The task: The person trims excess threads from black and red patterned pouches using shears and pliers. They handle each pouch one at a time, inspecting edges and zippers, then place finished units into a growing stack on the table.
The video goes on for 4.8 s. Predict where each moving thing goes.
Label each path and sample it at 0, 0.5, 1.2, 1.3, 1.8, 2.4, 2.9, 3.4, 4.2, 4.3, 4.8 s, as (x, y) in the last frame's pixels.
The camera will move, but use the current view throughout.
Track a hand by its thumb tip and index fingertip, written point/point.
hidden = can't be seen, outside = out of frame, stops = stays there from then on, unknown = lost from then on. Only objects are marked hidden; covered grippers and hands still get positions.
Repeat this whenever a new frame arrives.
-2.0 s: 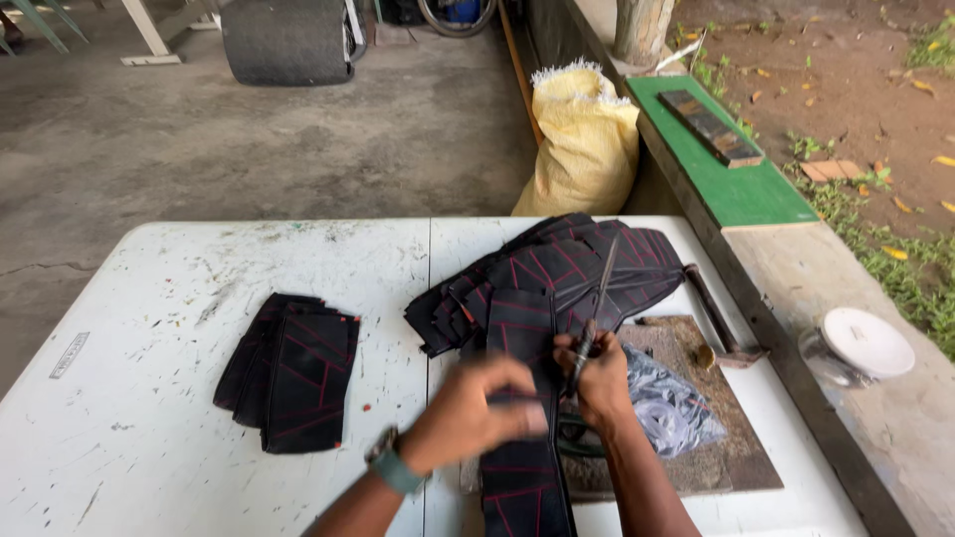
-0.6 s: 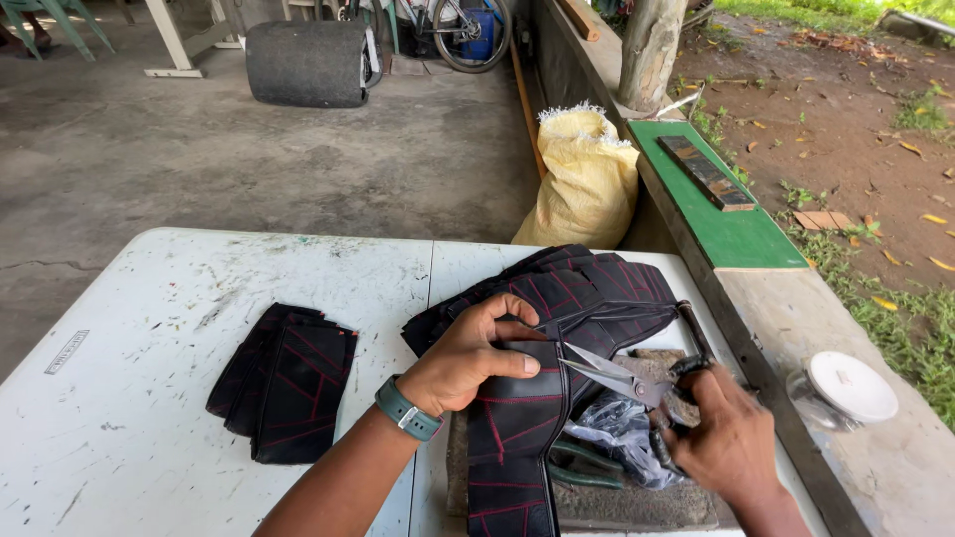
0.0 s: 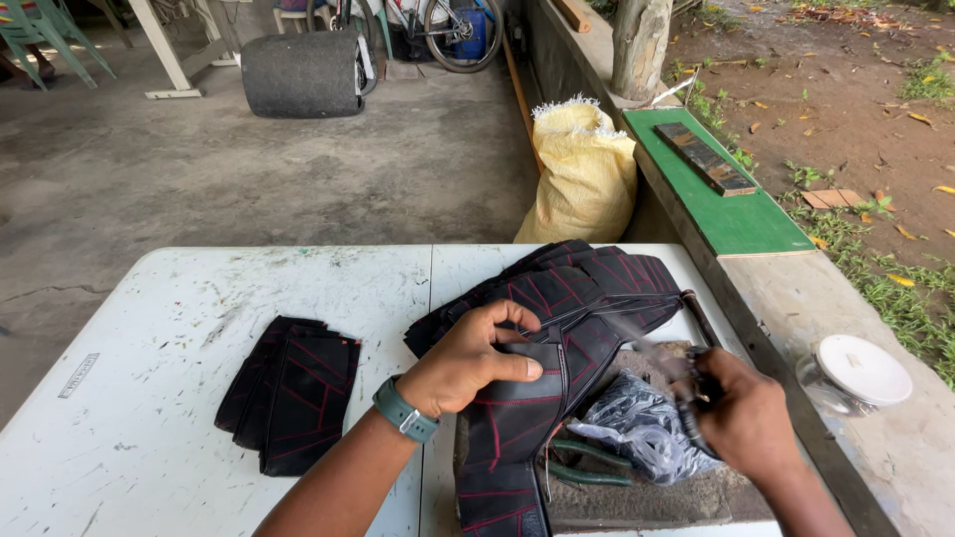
large black-handled shears: (677, 373) (681, 427) (688, 435) (711, 404) (715, 426) (714, 380) (735, 435) (700, 359) (692, 370) stops
black pouch with red lines and orange lining: (507, 440) (500, 407) (496, 412) (472, 438) (463, 407) (472, 363) (492, 408) (416, 272) (466, 365) stops
clear plastic bag of zipper sliders: (639, 427) (639, 427) (639, 427) (639, 427) (639, 427) (639, 427) (639, 427) (639, 427) (641, 384) (633, 383) (616, 379)
left hand: (533, 373)/(538, 332) (520, 452)/(518, 448) (512, 428)/(515, 421) (472, 363)/(472, 352) (412, 298)/(408, 281) (413, 257)/(407, 240) (446, 304)/(443, 296) (334, 262)/(341, 238) (480, 478)/(472, 476) (488, 487)/(477, 482) (483, 489)/(472, 483)
right hand: (681, 381)/(699, 377) (705, 452)/(719, 416) (701, 456)/(713, 436) (718, 427)/(742, 417) (730, 446)/(727, 427) (742, 417)/(749, 404) (750, 467)/(756, 446) (714, 388)/(723, 360) (664, 402)/(646, 393) (658, 397)/(653, 395) (611, 424)/(608, 431)

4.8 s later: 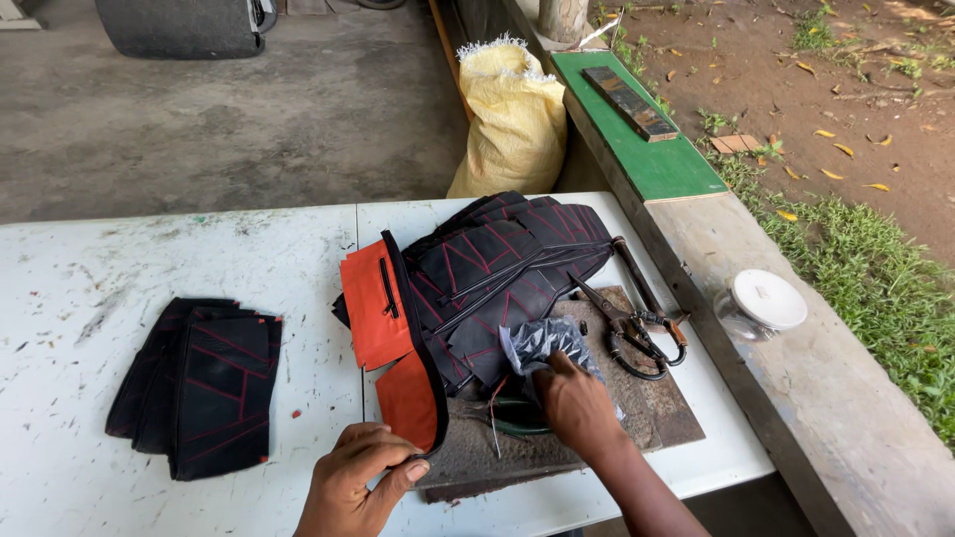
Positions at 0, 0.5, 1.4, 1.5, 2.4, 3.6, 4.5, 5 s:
black pouch with red lines and orange lining: (391, 346) (392, 362) (358, 361) (356, 368) (372, 366) outside (484, 461) (480, 472)
clear plastic bag of zipper sliders: (546, 349) (532, 379) stops
small metal zipper slider: hidden hidden (486, 379) (486, 382) (488, 406) outside (469, 381) (485, 407)
left hand: (421, 469)/(410, 464) (422, 469)/(418, 454) (465, 398)/(466, 392) (468, 395)/(469, 392) (481, 417)/(475, 414) outside (460, 385)/(465, 381) (471, 410)/(475, 409)
right hand: (549, 384)/(546, 392) (587, 339)/(577, 335) (503, 388)/(491, 371) (502, 390)/(493, 370) (501, 410)/(506, 371) (472, 489)/(466, 477) (519, 387)/(507, 359) (494, 430)/(471, 373)

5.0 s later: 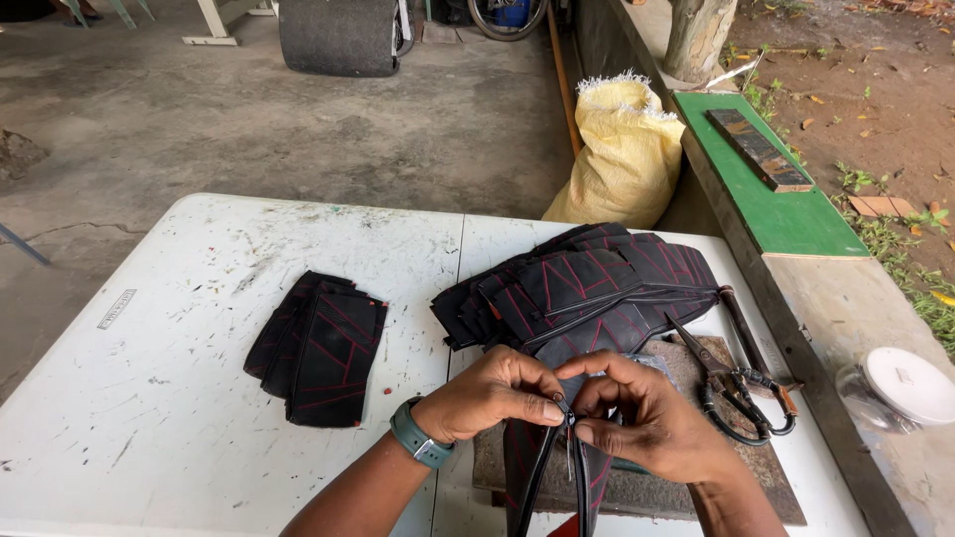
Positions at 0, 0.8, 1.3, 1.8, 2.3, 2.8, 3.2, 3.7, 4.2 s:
black pouch with red lines and orange lining: (555, 477) (556, 484) (553, 489) (557, 498) (539, 480) (535, 420) (532, 423) (528, 338) (536, 325)
small metal zipper slider: (569, 416) (580, 414) (576, 420) (572, 446) (572, 428) (572, 408) (569, 408) (552, 431) (545, 425)
left hand: (555, 416)/(557, 417) (562, 422)/(571, 416) (561, 425)/(567, 419) (564, 429)/(568, 430) (549, 398)/(552, 397) (516, 325)/(521, 326) (519, 330)/(524, 334) (529, 233)/(532, 231) (541, 222)/(547, 223)
right hand: (575, 440)/(560, 381) (593, 437)/(585, 396) (592, 437)/(583, 404) (586, 443)/(584, 435) (583, 444)/(592, 440) (587, 402)/(615, 373) (588, 399)/(616, 375) (565, 424)/(589, 404) (555, 425)/(577, 403)

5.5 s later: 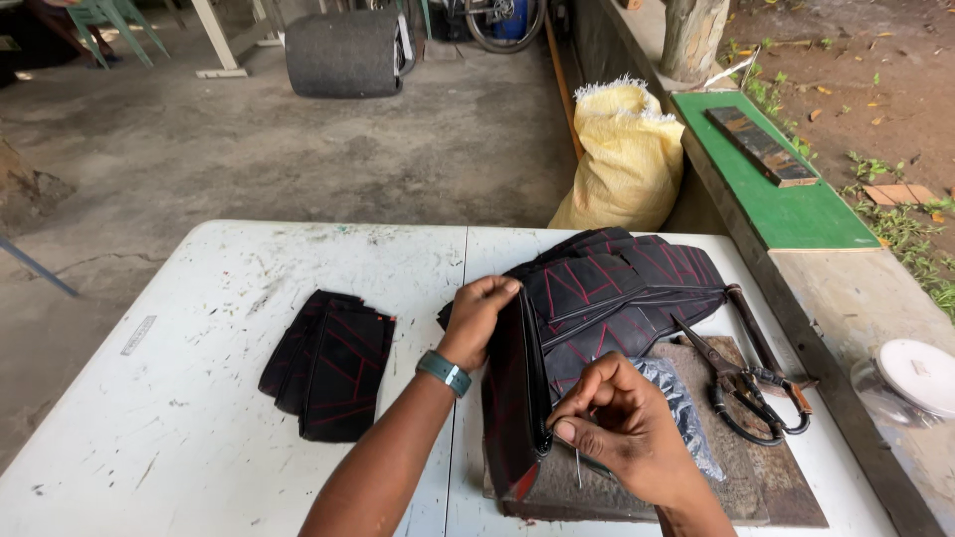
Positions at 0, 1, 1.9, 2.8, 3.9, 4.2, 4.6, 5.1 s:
black pouch with red lines and orange lining: (515, 391) (603, 449) (533, 443) (531, 416) (529, 318) (525, 316) (500, 328) (491, 340)
left hand: (515, 281)/(521, 285) (634, 513)/(585, 395) (520, 416)/(524, 421) (508, 389)/(523, 369) (450, 301)/(448, 300) (434, 337)/(435, 327) (414, 345)/(423, 337) (408, 353)/(403, 364)
right hand: (564, 425)/(585, 398) (638, 417)/(615, 437) (542, 434)/(545, 421) (528, 393)/(538, 381) (568, 418)/(574, 382) (572, 386)/(582, 360) (559, 386)/(564, 377) (558, 388)/(556, 384)

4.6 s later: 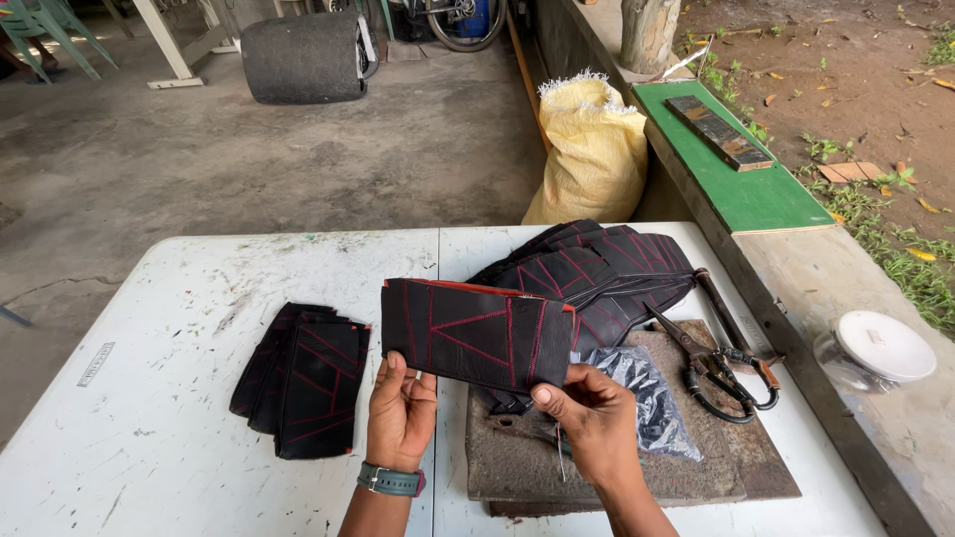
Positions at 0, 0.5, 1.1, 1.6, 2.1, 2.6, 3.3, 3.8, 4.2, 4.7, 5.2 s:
black pouch with red lines and orange lining: (477, 334) (470, 347) (477, 343) (500, 339) (528, 351) (493, 338) (534, 356) (519, 353) (502, 343) (505, 347) (440, 349)
left hand: (391, 358)/(400, 348) (386, 366)/(382, 378) (400, 361)/(400, 348) (428, 322)/(419, 311) (475, 343)/(461, 333) (412, 315)/(410, 309) (491, 356)/(479, 351) (477, 353)/(460, 344) (405, 350)/(397, 348) (407, 351)/(397, 349) (415, 338)/(409, 313)
right hand: (540, 389)/(545, 379) (539, 390)/(537, 386) (539, 382)/(540, 392) (522, 412)/(512, 408) (535, 410)/(525, 410) (530, 413)/(524, 411) (526, 406)/(517, 403) (525, 406)/(519, 406) (570, 383)/(563, 384) (576, 386)/(569, 388) (557, 444)/(559, 417)

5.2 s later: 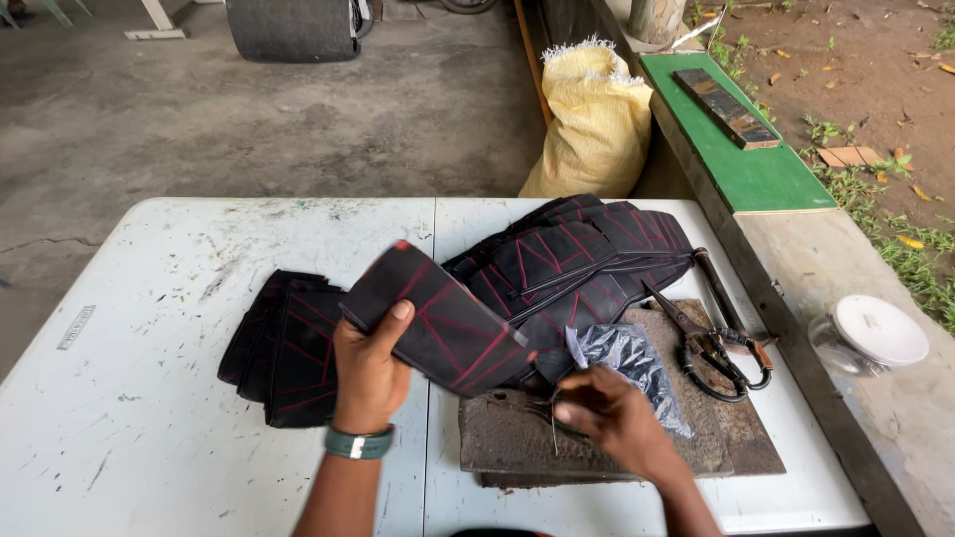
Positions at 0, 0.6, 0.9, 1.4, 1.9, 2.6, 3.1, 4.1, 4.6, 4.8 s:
black pouch with red lines and orange lining: (437, 319) (466, 384) (471, 388) (451, 379) (448, 384) (488, 395) (489, 397) (496, 412) stops
green-handled pliers: (549, 413) (565, 419) (633, 393) (577, 378) (578, 388) (580, 393) (576, 391) (574, 400) (581, 392) (574, 400)
left hand: (412, 307)/(406, 282) (470, 368)/(457, 359) (474, 369)/(464, 358) (504, 392)/(494, 367) (507, 399)/(501, 373) (511, 402)/(513, 365) (513, 409)/(506, 380) (491, 418)/(499, 373) (473, 424)/(482, 375) (476, 423)/(481, 375)
right hand: (550, 418)/(553, 392) (605, 444)/(587, 418) (625, 443)/(613, 417) (628, 424)/(610, 373) (630, 423)/(630, 396) (624, 426)/(614, 391) (614, 442)/(603, 396) (603, 433)/(609, 409) (604, 436)/(592, 391) (597, 437)/(591, 398)

